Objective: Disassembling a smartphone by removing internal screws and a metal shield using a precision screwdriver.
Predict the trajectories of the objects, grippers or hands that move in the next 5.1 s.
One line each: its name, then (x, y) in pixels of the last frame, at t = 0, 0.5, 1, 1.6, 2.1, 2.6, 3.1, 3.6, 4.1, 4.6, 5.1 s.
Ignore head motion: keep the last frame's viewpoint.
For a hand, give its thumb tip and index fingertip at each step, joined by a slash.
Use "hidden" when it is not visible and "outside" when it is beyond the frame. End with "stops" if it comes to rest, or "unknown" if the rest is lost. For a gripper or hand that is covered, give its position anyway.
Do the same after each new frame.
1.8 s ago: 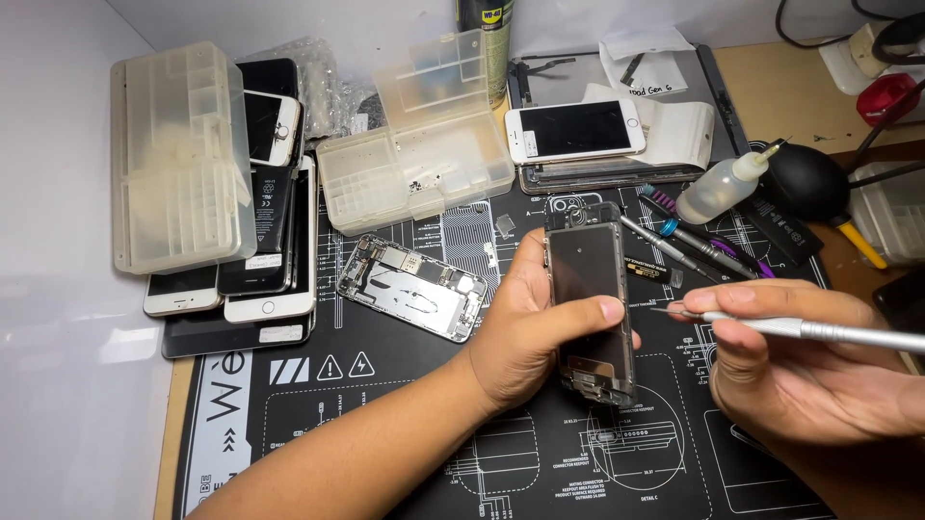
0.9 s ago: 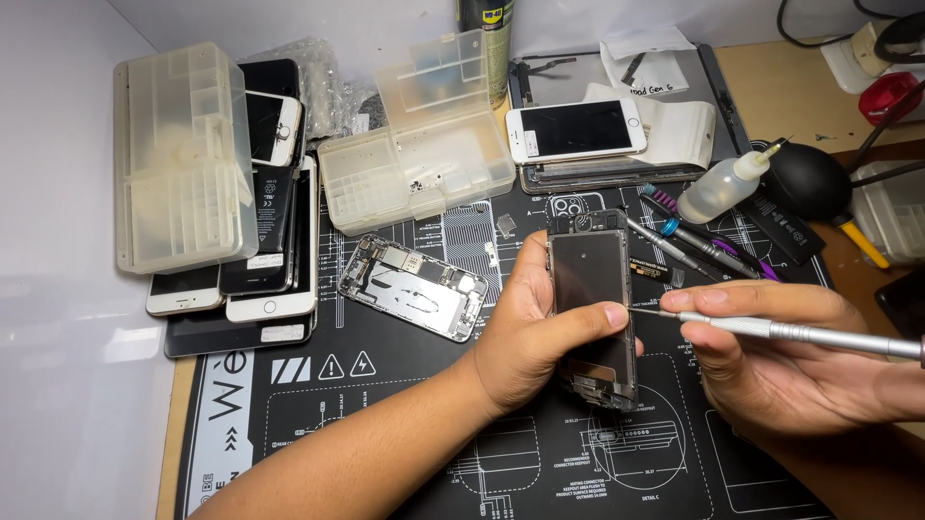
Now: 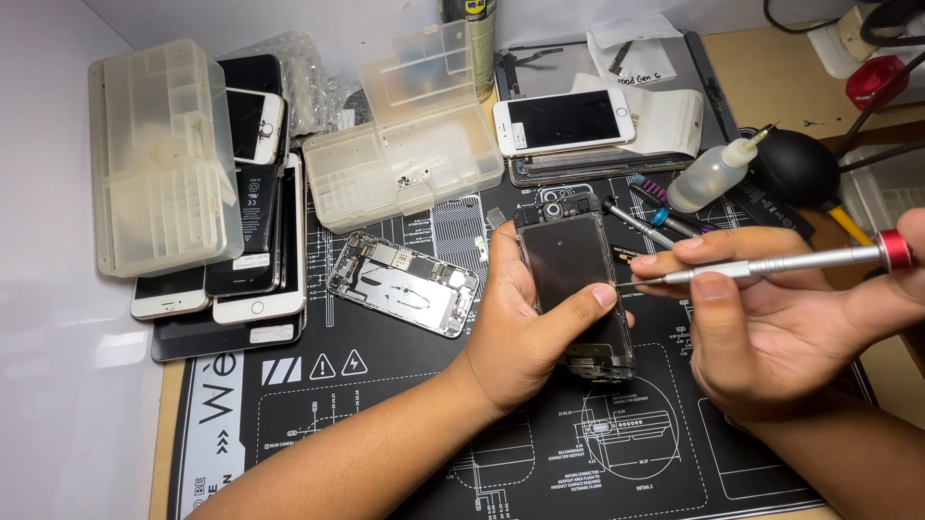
black phone screen assembly: (574, 286) (570, 283) (569, 280) (506, 247) (500, 245) (506, 247) (508, 247) (521, 242) (537, 236) stops
silver screwdriver with red cap: (773, 264) (762, 257) (756, 248) (670, 218) (623, 240) (635, 311) (648, 302) (726, 246) (750, 238) (737, 234) (740, 236)
dark metal shield plate: (571, 277) (568, 274) (566, 271) (502, 241) (496, 240) (503, 243) (505, 242) (518, 239) (534, 234) stops
left hand: (605, 292)/(561, 239) (601, 288)/(556, 238) (602, 285)/(555, 236) (521, 246)/(477, 210) (509, 242)/(470, 206) (516, 245)/(478, 218) (519, 244)/(479, 217) (508, 228)/(492, 226) (575, 275)/(514, 223) stops
right hand: (712, 265)/(893, 230) (724, 265)/(899, 215) (727, 257)/(897, 198) (643, 248)/(714, 162) (609, 271)/(650, 179) (599, 302)/(580, 283) (620, 307)/(599, 286) (665, 231)/(686, 231) (691, 237)/(871, 166) (683, 238)/(845, 158) (679, 238)/(845, 160)

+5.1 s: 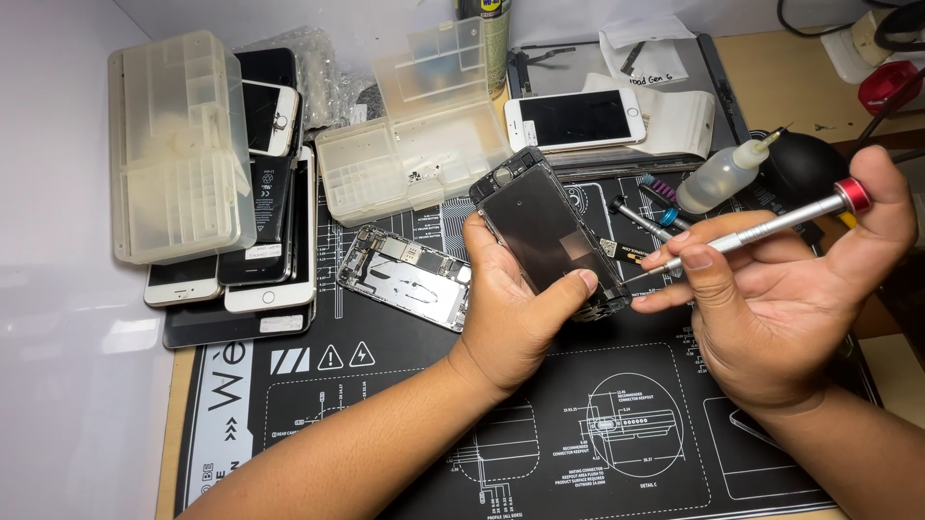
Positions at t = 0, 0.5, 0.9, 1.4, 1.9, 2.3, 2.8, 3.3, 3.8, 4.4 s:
black phone screen assembly: (549, 233) (545, 232) (548, 232) (545, 231) (544, 230) (538, 228) (504, 222) (502, 221) (526, 236) (588, 189)
silver screwdriver with red cap: (752, 235) (746, 238) (744, 235) (738, 232) (740, 232) (742, 226) (658, 232) (652, 281) (684, 248) (789, 236)
dark metal shield plate: (546, 231) (542, 230) (545, 231) (542, 230) (541, 229) (535, 227) (501, 220) (499, 218) (523, 235) (585, 192)
left hand: (584, 273)/(524, 214) (581, 268)/(520, 211) (585, 270)/(524, 211) (582, 267)/(522, 212) (582, 266)/(522, 215) (574, 263)/(511, 212) (523, 228)/(495, 198) (506, 215)/(487, 202) (484, 222)/(489, 253) (554, 242)/(515, 224)
right hand: (690, 237)/(860, 162) (699, 246)/(849, 167) (725, 252)/(846, 162) (713, 240)/(834, 161) (695, 234)/(834, 164) (714, 230)/(844, 155) (628, 252)/(636, 232) (622, 286)/(629, 288) (648, 247)/(639, 260) (726, 220)/(893, 215)

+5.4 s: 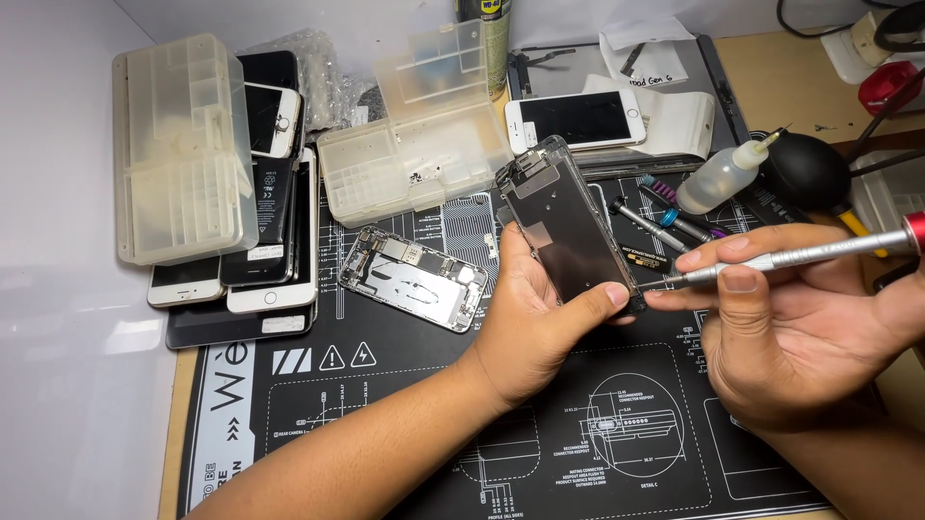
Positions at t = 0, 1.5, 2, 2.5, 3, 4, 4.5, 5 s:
black phone screen assembly: (569, 228) (563, 227) (562, 227) (498, 204) (486, 203) (492, 204) (489, 203) (573, 242)
silver screwdriver with red cap: (788, 259) (774, 243) (771, 241) (748, 238) (663, 240) (638, 309) (676, 272) (808, 276)
dark metal shield plate: (569, 234) (563, 233) (562, 232) (501, 208) (490, 207) (495, 208) (492, 207) (573, 243)
left hand: (618, 290)/(569, 242) (616, 287)/(565, 231) (613, 282)/(563, 237) (564, 246)/(503, 222) (548, 236)/(488, 215) (552, 239)/(494, 211) (552, 240)/(492, 210) (597, 273)/(583, 230)
right hand: (741, 256)/(891, 249) (743, 262)/(905, 187) (711, 246)/(902, 185) (699, 248)/(860, 152) (622, 258)/(636, 247) (605, 312)/(628, 318) (629, 273)/(628, 268) (720, 239)/(729, 265)

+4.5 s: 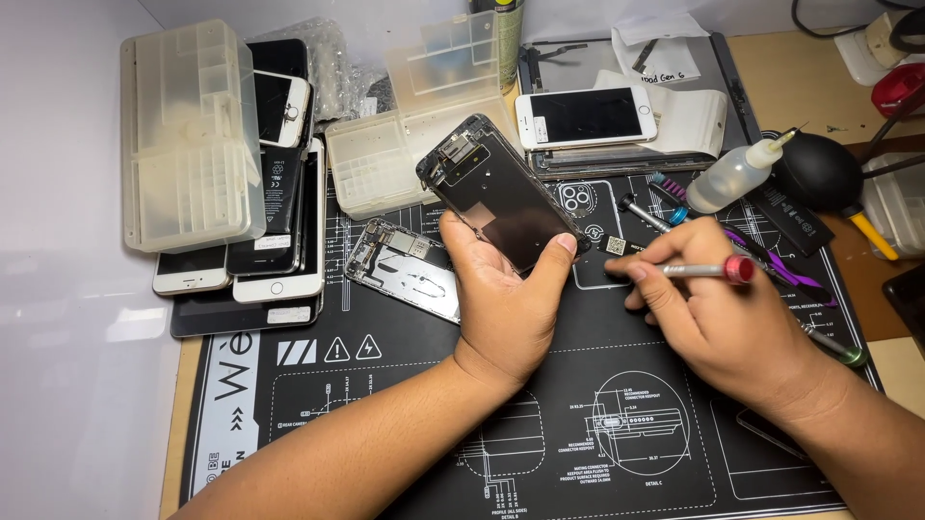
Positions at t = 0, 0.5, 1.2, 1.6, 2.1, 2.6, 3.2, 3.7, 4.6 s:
black phone screen assembly: (502, 196) (585, 237) (615, 270) (621, 273) (616, 272) (626, 279) (635, 285) (635, 289) (622, 274)
silver screwdriver with red cap: (687, 270) (823, 275) (836, 306) (821, 299) (824, 301) (833, 308) (844, 309) (846, 341) (830, 296)
dark metal shield plate: (504, 201) (585, 238) (615, 273) (620, 275) (616, 276) (626, 282) (634, 288) (634, 292) (621, 278)
left hand: (564, 235)/(504, 204) (609, 269)/(594, 226) (635, 302)/(628, 254) (637, 306)/(627, 261) (637, 307)/(622, 264) (645, 315)/(624, 276) (650, 324)/(632, 277) (649, 333)/(630, 284) (645, 311)/(627, 253)
right hand: (640, 270)/(638, 265) (735, 237)/(743, 263) (778, 275)/(761, 280) (766, 272)/(783, 274) (755, 279)/(795, 285) (772, 298)/outside (799, 289)/(766, 294) (795, 334)/outside (768, 281)/outside

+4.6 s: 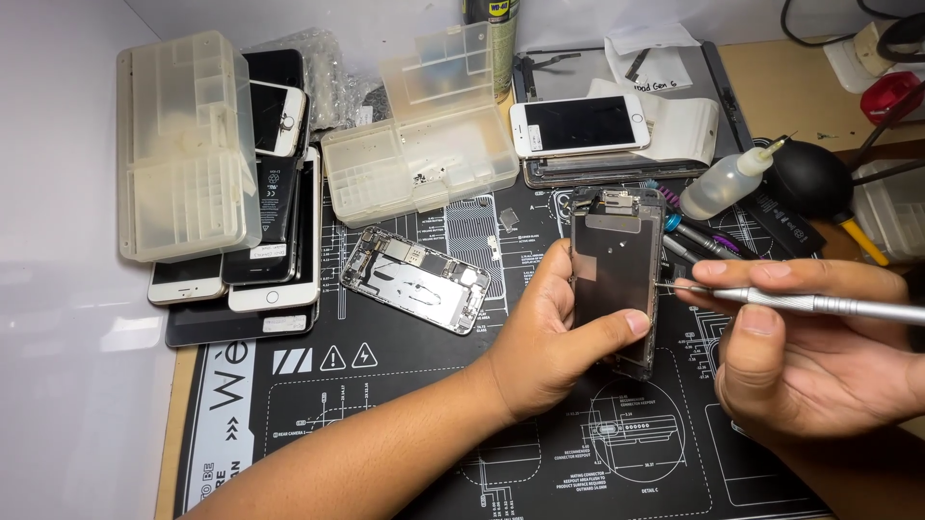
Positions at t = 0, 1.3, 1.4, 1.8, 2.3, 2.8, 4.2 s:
black phone screen assembly: (616, 282) (492, 207) (495, 207) (498, 207) (512, 212) (504, 242) (509, 251)
silver screwdriver with red cap: (819, 305) (634, 298) (643, 318) (649, 306) (711, 268) (702, 276) (671, 292)
dark metal shield plate: (614, 286) (494, 211) (496, 212) (499, 211) (513, 215) (508, 245) (517, 254)
left hand: (638, 319)/(620, 260) (530, 228)/(495, 194) (530, 228)/(495, 194) (533, 228)/(500, 198) (548, 236)/(513, 207) (537, 253)/(560, 217) (545, 261)/(567, 232)
right hand: (759, 289)/outside (601, 301)/(596, 300) (598, 311)/(594, 305) (608, 300)/(592, 295) (659, 258)/(670, 262) (674, 255)/(614, 262) (646, 268)/(577, 284)

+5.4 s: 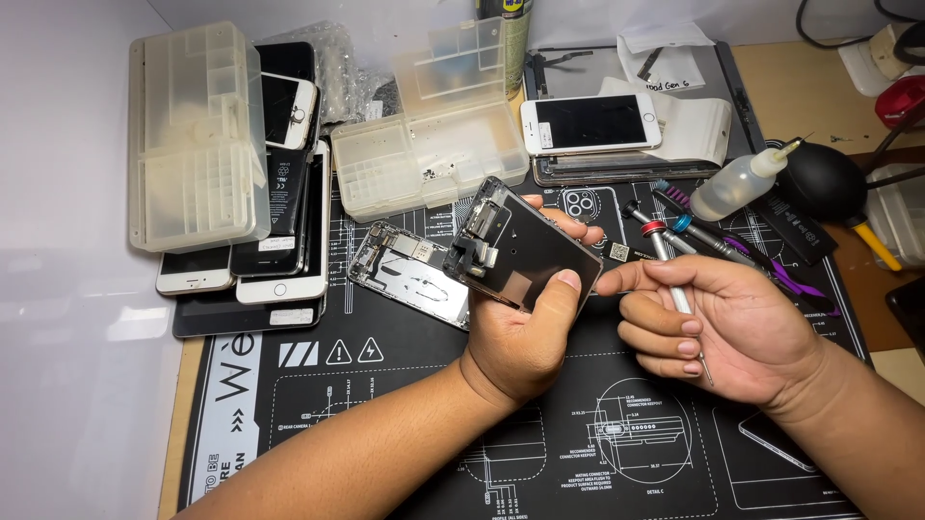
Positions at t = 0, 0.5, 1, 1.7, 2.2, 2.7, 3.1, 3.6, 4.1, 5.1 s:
black phone screen assembly: (526, 254) (548, 257) (513, 255) (552, 237) (546, 241) (556, 262) (556, 262) (559, 264) (565, 269) (615, 339)
silver screwdriver with red cap: (676, 293) (681, 284) (704, 269) (734, 251) (734, 249) (734, 249) (729, 252) (717, 250) (712, 264) (835, 320)
dark metal shield plate: (538, 259) (566, 265) (619, 249) (681, 161) (655, 169) (651, 168) (648, 176) (623, 162) stops
left hand: (565, 273)/(582, 237) (591, 282)/(613, 272) (526, 276)/(523, 204) (570, 242)/(538, 193) (544, 233)/(533, 191) (533, 221)/(549, 216) (532, 223)/(546, 228) (539, 223)/(548, 236) (543, 222)/(554, 229) (620, 290)/(642, 267)
right hand: (651, 272)/(600, 293) (622, 289)/(616, 290) (670, 256)/(663, 260) (708, 213)/(745, 264) (700, 215)/(719, 227) (695, 213)/(716, 227) (686, 210)/(700, 215) (674, 228)/(662, 201) (690, 235)/(685, 238) (815, 325)/(740, 275)

